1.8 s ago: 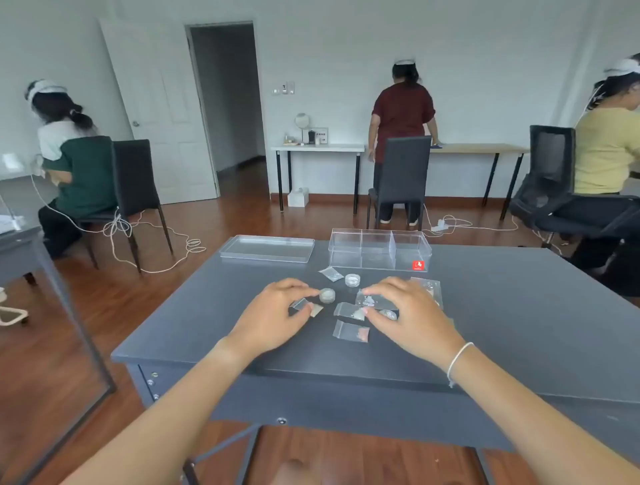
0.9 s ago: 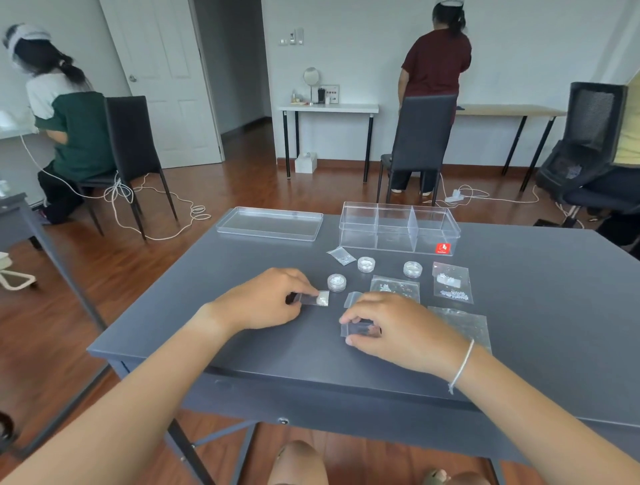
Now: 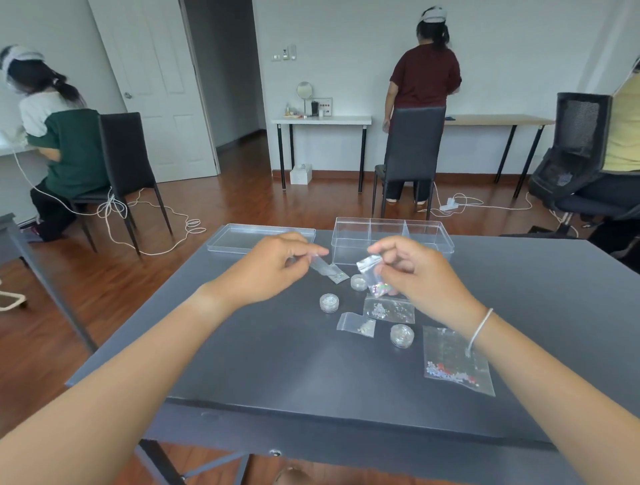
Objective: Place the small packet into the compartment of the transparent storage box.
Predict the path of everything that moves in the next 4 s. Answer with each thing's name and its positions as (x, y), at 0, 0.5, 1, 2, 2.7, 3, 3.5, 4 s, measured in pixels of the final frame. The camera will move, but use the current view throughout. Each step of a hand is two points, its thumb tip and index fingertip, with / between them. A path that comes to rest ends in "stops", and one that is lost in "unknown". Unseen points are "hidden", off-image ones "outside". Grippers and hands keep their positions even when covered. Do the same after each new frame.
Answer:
small packet of cream beads: (324, 267) (346, 224) (347, 242) (347, 248) hidden hidden hidden hidden
small packet of pink beads: (374, 275) (383, 233) (383, 229) (348, 236) (348, 249) stops
small packet of silver beads: (338, 275) (338, 275) (338, 275) (338, 275) (330, 275) (328, 273) (326, 266) (324, 244)
small packet of pale yellow beads: (356, 324) (356, 324) (356, 324) (356, 324) (356, 324) (356, 324) (356, 327) (360, 300)
left hand: (308, 257)/(329, 253) (340, 212)/(348, 212) (346, 229)/(353, 230) (332, 269)/(331, 262) (326, 277)/(331, 266) (323, 272)/(326, 263) (319, 261)/(324, 255) (316, 236)/(326, 230)
right hand: (378, 266)/(367, 255) (392, 228)/(393, 220) (390, 220)/(391, 216) (357, 225)/(349, 235) (343, 280)/(341, 283) (337, 320)/(344, 306) (343, 333)/(349, 316) (351, 304)/(355, 298)

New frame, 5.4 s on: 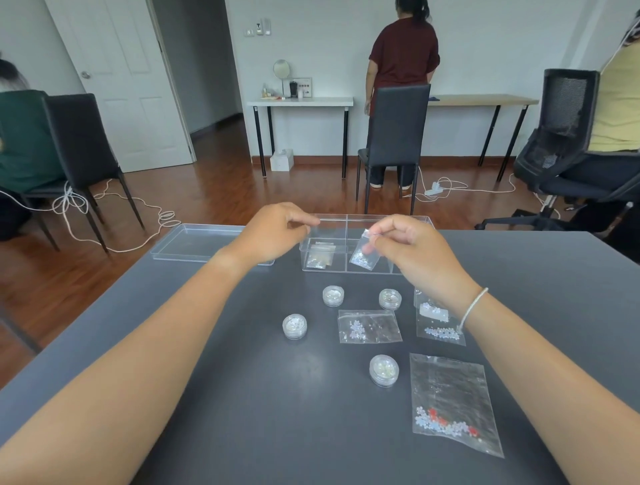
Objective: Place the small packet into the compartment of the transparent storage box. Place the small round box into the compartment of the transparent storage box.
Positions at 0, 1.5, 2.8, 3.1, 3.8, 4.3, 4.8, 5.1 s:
small packet of pale yellow beads: (365, 252) (323, 257) stops
small round clear box: (294, 326) (293, 321) (347, 233) (360, 228) (357, 237) (355, 243) stops
small round clear box: (333, 295) (333, 295) (399, 236) (408, 233) (408, 234) (407, 234) (385, 222) (373, 232)
left hand: (307, 226)/(320, 222) (304, 332)/(310, 312) (355, 238)/(356, 233) (368, 232)/(366, 229) (362, 240)/(362, 236) (358, 234)/(362, 231) (354, 307)/(363, 300) (378, 350)/(387, 336)
right hand: (372, 235)/(367, 238) (326, 232)/(321, 243) (394, 238)/(396, 234) (402, 234)/(405, 229) (401, 234)/(407, 232) (400, 234)/(405, 233) (378, 220)/(384, 220) (370, 232)/(376, 233)

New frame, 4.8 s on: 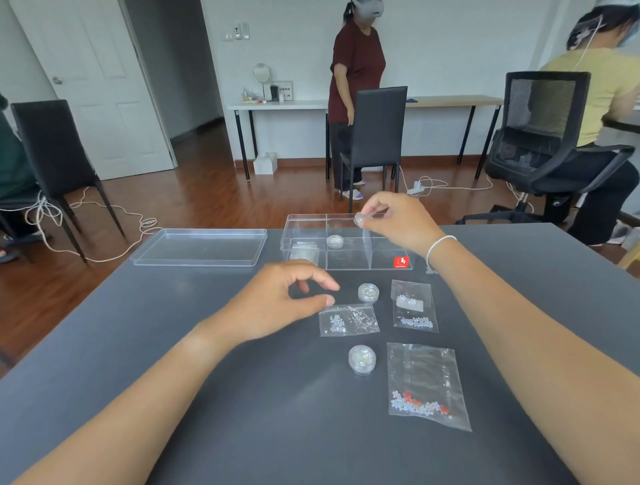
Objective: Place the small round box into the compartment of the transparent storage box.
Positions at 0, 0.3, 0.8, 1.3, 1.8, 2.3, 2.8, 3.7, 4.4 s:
small round clear box: (362, 219) (351, 229) (350, 239) stops
small round clear box: (362, 359) (362, 359) (363, 359) (361, 354) (339, 303) (339, 226) (340, 247) (338, 256) (338, 256)
small round clear box: (368, 292) (368, 292) (368, 292) (368, 292) (368, 292) (368, 293) (386, 271) (387, 250) (353, 242)
left hand: (333, 301)/(340, 293) (356, 340)/(364, 326) (366, 368)/(376, 345) (360, 362)/(369, 353) (342, 310)/(348, 301) (344, 229)/(345, 226) (346, 251)/(346, 247) (310, 228)/(312, 218) (294, 243)/(293, 229)
right hand: (355, 218)/(360, 218) (348, 230)/(354, 230) (349, 236)/(352, 237) (354, 232)/(354, 237) (365, 282)/(361, 274) (362, 298)/(355, 288) (378, 272)/(377, 269) (380, 251)/(384, 247) (349, 246)/(354, 244)

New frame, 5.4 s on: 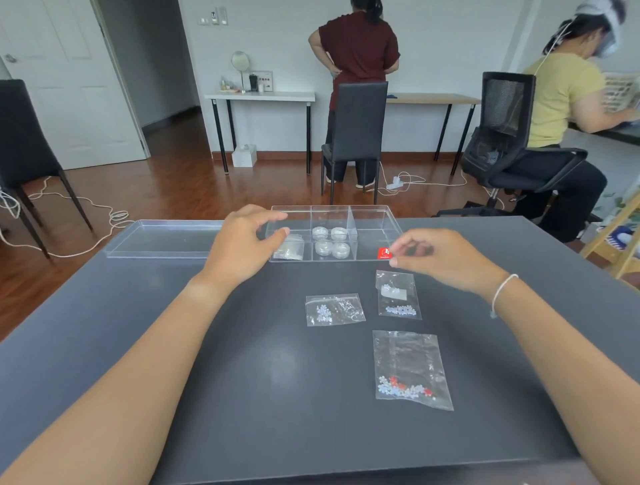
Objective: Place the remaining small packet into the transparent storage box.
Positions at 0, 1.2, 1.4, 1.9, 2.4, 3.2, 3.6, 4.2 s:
medium packet of silver and white charms: (335, 310) (335, 311) (334, 301) (356, 226) (375, 208) (378, 245) stops
white-labelled packet of flower charms: (398, 294) (406, 273) (408, 267) (419, 245) (427, 240) (426, 243) (428, 238) (397, 193)
left hand: (286, 229)/(287, 216) (338, 313)/(342, 300) (338, 298)/(341, 290) (352, 225)/(362, 212) (366, 203)/(370, 191) (365, 204)/(371, 208) (374, 258)/(384, 264) (396, 360)/(402, 334)
right hand: (388, 261)/(389, 256) (402, 261)/(404, 243) (406, 253)/(406, 237) (425, 231)/(422, 222) (430, 225)/(429, 216) (430, 228)/(427, 217) (433, 222)/(433, 213) (412, 184)/(411, 171)

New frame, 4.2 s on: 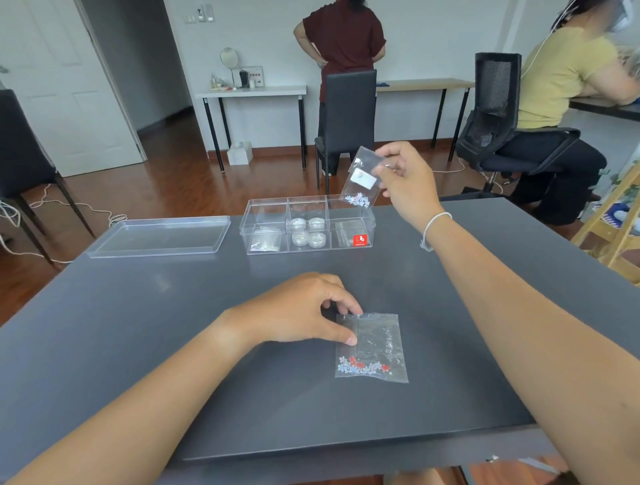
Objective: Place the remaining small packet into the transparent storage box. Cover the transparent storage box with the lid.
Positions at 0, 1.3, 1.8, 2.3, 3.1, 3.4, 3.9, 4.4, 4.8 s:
white-labelled packet of flower charms: (363, 179) hidden (344, 239) hidden hidden hidden hidden hidden hidden
large packet of red and white flower charms: (370, 347) (331, 230) (346, 198) (348, 217) stops
transparent rectangular lid: (160, 236) (160, 236) (160, 236) (160, 236) (160, 236) (160, 236) (160, 236) (155, 243) (112, 207)
left hand: (360, 341)/(368, 317) (325, 209)/(328, 203) (335, 184)/(339, 179) (337, 200)/(343, 200) (241, 206)/(246, 192) (165, 246)/(169, 233) (138, 261)/(144, 244) (123, 257)/(134, 258) (81, 225)/(93, 223)
right hand: (379, 170)/(376, 157) (388, 231)/(382, 225) (380, 235)/(379, 228) (380, 234)/(378, 228) (383, 241)/(382, 235) (353, 270)/(350, 264) (195, 285)/(195, 265) (190, 258)/(181, 249) (184, 237)/(165, 226)

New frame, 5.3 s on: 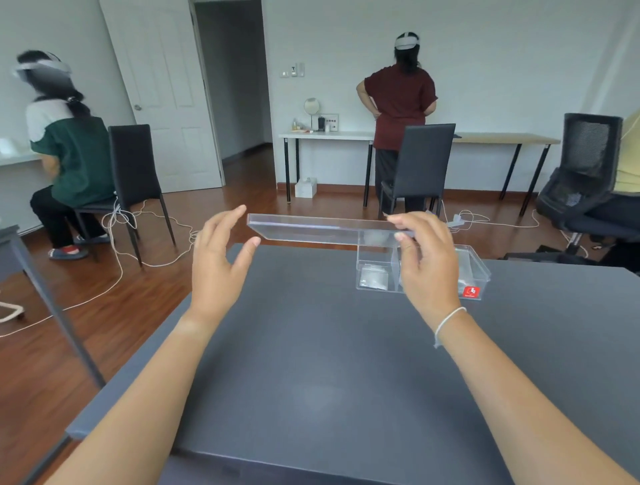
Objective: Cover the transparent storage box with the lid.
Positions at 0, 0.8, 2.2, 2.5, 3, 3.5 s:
transparent rectangular lid: (328, 230) (422, 229) (417, 251) stops
left hand: (255, 237)/(246, 206) (349, 226)/(349, 213) (375, 260)/(363, 239) (375, 261)/(361, 241) (373, 266)/(362, 247) (373, 269)/(360, 247)
right hand: (406, 234)/(390, 220) (498, 217)/(510, 192) (482, 257)/(482, 248) (479, 259)/(481, 251) (478, 263)/(478, 252) (476, 267)/(485, 253)

